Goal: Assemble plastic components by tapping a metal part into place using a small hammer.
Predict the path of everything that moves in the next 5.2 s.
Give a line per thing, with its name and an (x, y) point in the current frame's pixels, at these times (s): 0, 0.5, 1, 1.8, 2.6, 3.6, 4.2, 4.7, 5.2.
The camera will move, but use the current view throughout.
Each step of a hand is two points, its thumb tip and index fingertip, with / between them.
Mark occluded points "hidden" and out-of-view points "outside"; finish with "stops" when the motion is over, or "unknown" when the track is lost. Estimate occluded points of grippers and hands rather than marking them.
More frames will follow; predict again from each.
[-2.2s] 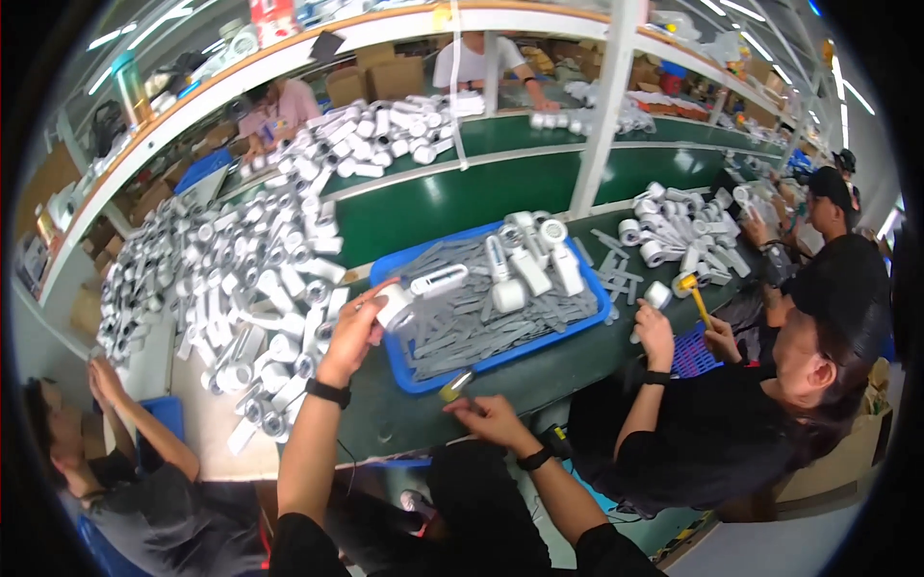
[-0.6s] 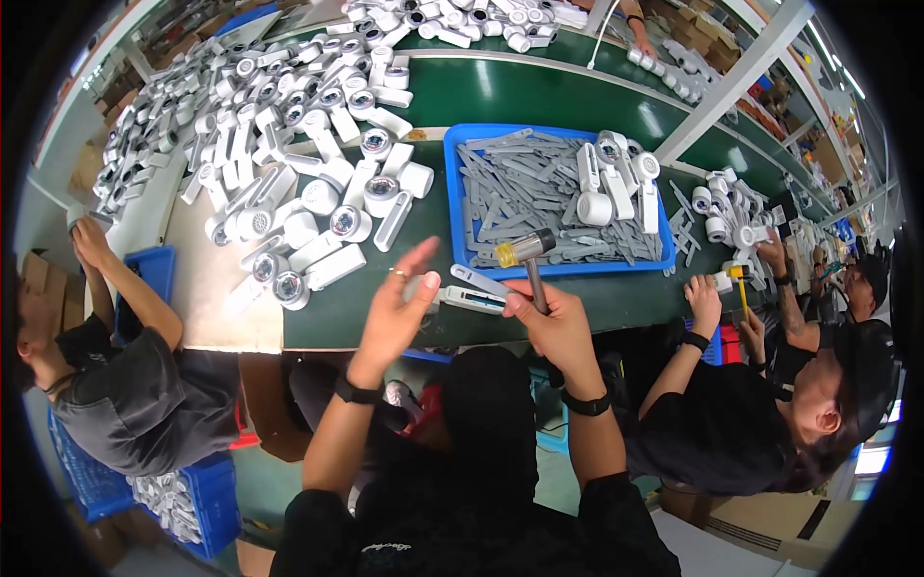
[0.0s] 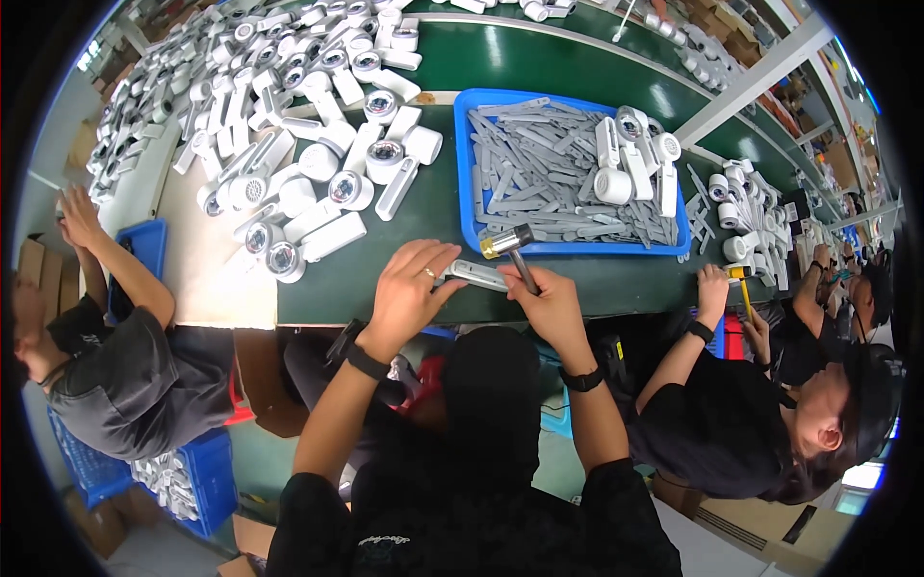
small hammer with yellow and black head: (520, 265) (514, 268) (529, 265) (526, 270) (533, 301) (513, 291) (502, 274) (468, 259) (493, 273)
white handheld fan body: (455, 273) (466, 275) (461, 284) (472, 283) (476, 279) (456, 275) (423, 255) (428, 258) (426, 247)
gray cover strip: (479, 273) (482, 274) (480, 281) (488, 280) (495, 280) (475, 279) (410, 280) stops
left hand: (460, 285)/(456, 251) (460, 283)/(460, 261) (456, 291)/(460, 267) (465, 289)/(487, 279) (473, 287)/(485, 278) (452, 286)/(458, 271) (401, 296)/(402, 268) (409, 297)/(410, 272) (430, 288)/(406, 278)
right hand: (507, 281)/(502, 269) (502, 280)/(504, 281) (506, 276)/(493, 279) (513, 281)/(505, 276) (545, 323)/(544, 294) (524, 309)/(522, 284) (512, 297)/(509, 270) (485, 276)/(479, 255) (471, 287)/(474, 292)

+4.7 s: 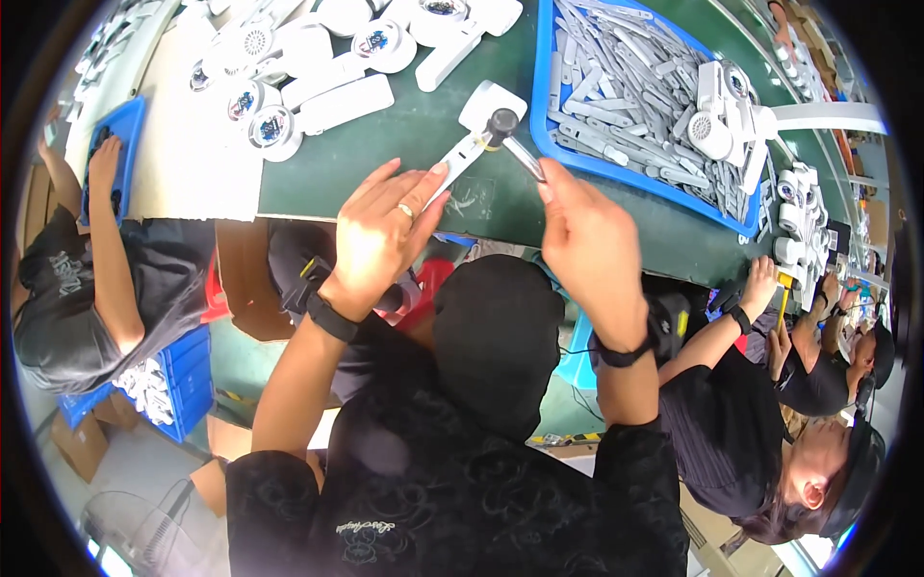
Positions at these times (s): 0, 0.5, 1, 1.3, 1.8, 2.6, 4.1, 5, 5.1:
small hammer with yellow and black head: (530, 162) (554, 187) (532, 168) (545, 163) (659, 225) (651, 207) (662, 201) (594, 185) (588, 185)
white handheld fan body: (468, 149) (468, 134) (494, 142) (487, 146) (500, 175) (497, 175) stops
gray cover strip: (452, 169) (448, 169) (476, 174) hidden hidden hidden hidden hidden hidden
left hand: (436, 195)/(446, 162) (468, 189)/(436, 169) (500, 191)/(464, 172) (481, 213)/(462, 191) (444, 141)/(444, 109) (523, 85)/(530, 92) (607, 61)/(593, 78) (479, 175)/(483, 142) (481, 180)/(485, 146)
right hand: (549, 189)/(545, 160) (524, 198)/(520, 205) (515, 181)/(501, 213) (516, 189)/(515, 184) (623, 210)/(618, 195) (628, 200)/(611, 191) (639, 191)/(616, 184) (567, 193)/(557, 177) (563, 193)/(553, 178)

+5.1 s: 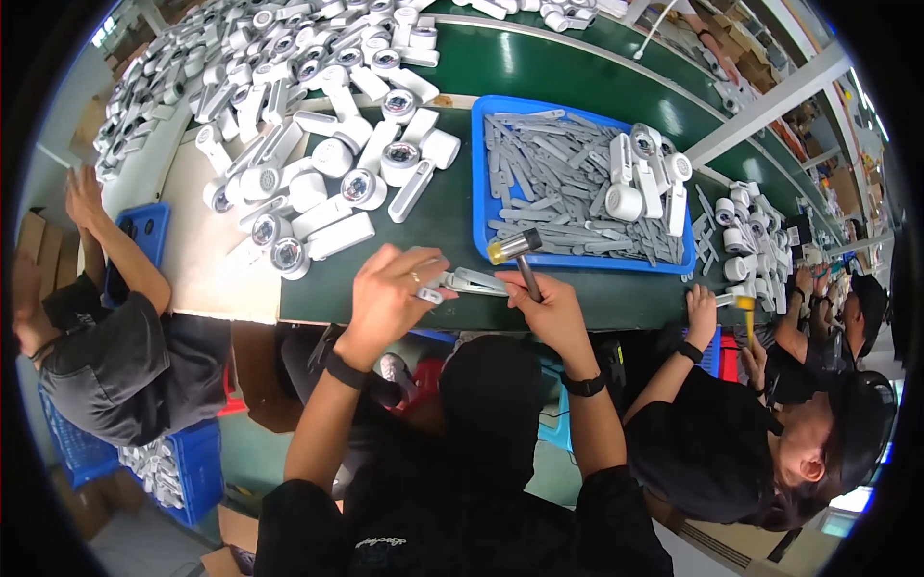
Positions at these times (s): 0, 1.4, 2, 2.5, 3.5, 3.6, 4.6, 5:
small hammer with yellow and black head: (528, 276) (522, 275) (522, 274) (524, 272) (532, 302) (540, 306) (476, 249) (463, 249)
white handheld fan body: (452, 283) (457, 281) (455, 282) (471, 282) (474, 281) (472, 286) (429, 253) (430, 251)
gray cover strip: (484, 278) (477, 283) (471, 285) (483, 284) (491, 283) (489, 288) (420, 270) (423, 266)
gray cover strip: (427, 294) (437, 314) (432, 313) (457, 311) (454, 306) (454, 309) (415, 320) (421, 322)
left hand: (444, 287)/(443, 262) (447, 295)/(454, 271) (446, 293)/(453, 270) (468, 297)/(486, 285) (462, 293)/(488, 282) (460, 295)/(486, 283) (418, 299)/(418, 277) (417, 299)/(420, 277)
right hand: (509, 286)/(501, 276) (503, 282)/(495, 279) (498, 283)/(489, 283) (501, 280)/(490, 279) (544, 325)/(544, 294) (545, 321)/(544, 292) (495, 273)/(483, 238) (490, 274)/(471, 239)

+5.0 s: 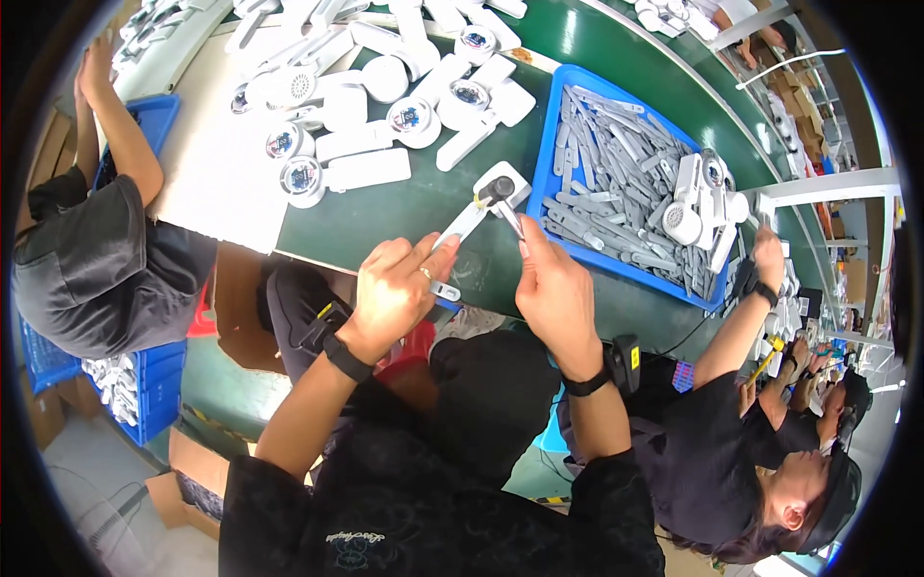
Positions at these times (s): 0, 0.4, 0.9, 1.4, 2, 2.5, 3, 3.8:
small hammer with yellow and black head: (514, 221) (520, 222) (494, 246) (568, 261) (548, 276) (557, 294) (585, 286) (593, 290)
white handheld fan body: (684, 201) (684, 201) (684, 201) (684, 201) (684, 201) (684, 201) (674, 190) (490, 251)
gray cover strip: (461, 226) (459, 230) (447, 245) (451, 229) hidden hidden hidden hidden
gray cover strip: (442, 290) (440, 290) (442, 283) (438, 259) hidden hidden hidden (436, 231)
left hand: (442, 262)/(455, 239) (442, 266)/(451, 238) (448, 260)/(423, 215) (444, 253)/(429, 229) outside/(330, 1) (471, 17)/(472, 15) (682, 239)/(663, 193) (435, 261)/(472, 221)
right hand: (535, 257)/(528, 213) (541, 259)/(536, 222) (512, 271)/(503, 238) (555, 281)/(551, 252) (539, 296)/(538, 275) (542, 300)/(537, 279) (556, 291)/(544, 289) (564, 295)/(552, 292)

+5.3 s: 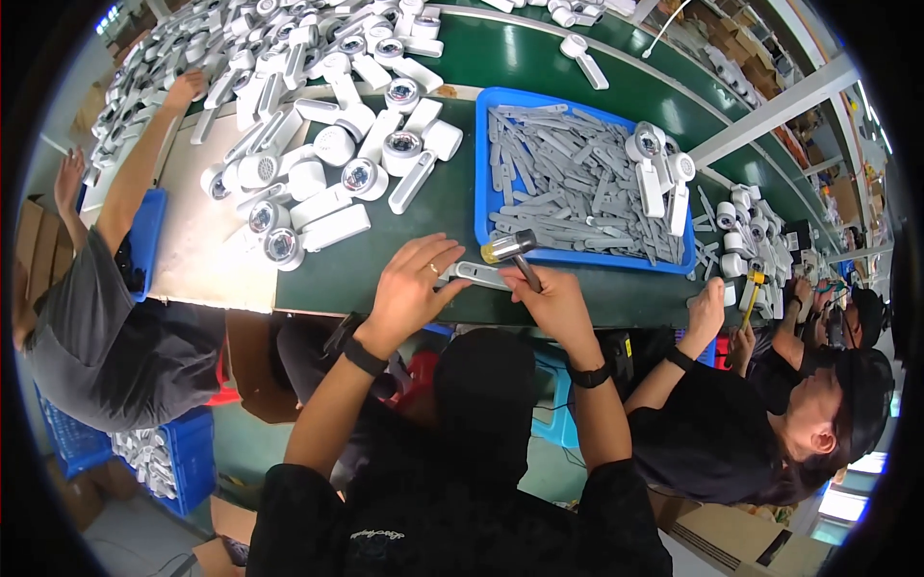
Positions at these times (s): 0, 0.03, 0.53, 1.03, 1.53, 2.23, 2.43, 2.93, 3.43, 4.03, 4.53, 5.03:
small hammer with yellow and black head: (525, 270) (523, 272) (528, 268) (535, 267) (553, 304) (542, 304) (561, 296) (494, 257) (484, 262) (476, 261) (484, 263) (602, 273)
white handheld fan body: (452, 271) (452, 272) (471, 273) (477, 274) (485, 274) (483, 273) (447, 256) (437, 247) (437, 249) (431, 251) (449, 249) (461, 269)
gray cover strip: (481, 274) (480, 275) (491, 276) (493, 277) (501, 276) (500, 275) (438, 295) (425, 266) (425, 266) (419, 269) hidden hidden
left hand: (464, 282)/(459, 252) (464, 282)/(460, 253) (465, 284)/(466, 262) (478, 284)/(492, 270) (481, 282)/(493, 272) (474, 285)/(489, 273) (442, 283)/(455, 282) (421, 295)/(421, 272) (419, 293)/(422, 271) (421, 292)/(417, 270) (450, 297)/(445, 297) (509, 216)/(512, 205)
right hand: (512, 280)/(506, 272) (513, 280)/(505, 271) (513, 278)/(512, 272) (508, 273)/(498, 275) (557, 319)/(560, 294) (547, 320)/(554, 294) (559, 317)/(559, 295) (513, 282)/(507, 255) (505, 281)/(498, 255) (492, 283)/(485, 260) (474, 287)/(488, 277) (569, 286)/(566, 270)

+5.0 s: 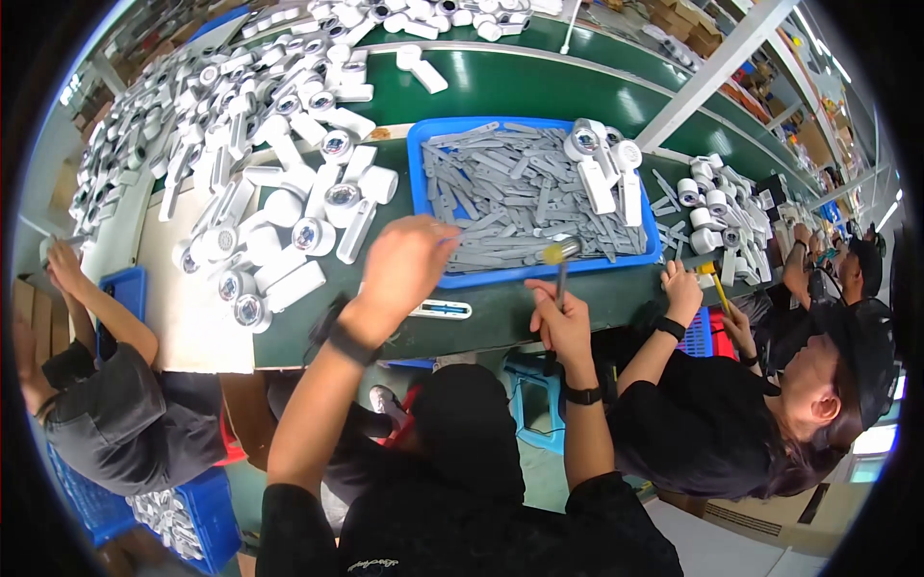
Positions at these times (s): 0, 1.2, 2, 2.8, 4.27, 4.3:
small hammer with yellow and black head: (560, 281) (520, 296) (478, 292) (479, 290) (508, 323) (502, 323)
gray cover strip: hidden (463, 305) (437, 304) (434, 313) (447, 307) (448, 308)
left hand: (448, 247)/(449, 236) (412, 324)/(398, 280) (416, 315)/(410, 295) (408, 321)/(408, 299) (428, 317)/(439, 301) (428, 317)/(438, 300)
right hand: (528, 301)/(524, 287) (486, 313)/(478, 305) (463, 312)/(458, 302) (457, 305)/(448, 309) (521, 351)/(518, 318) (514, 350)/(512, 319)

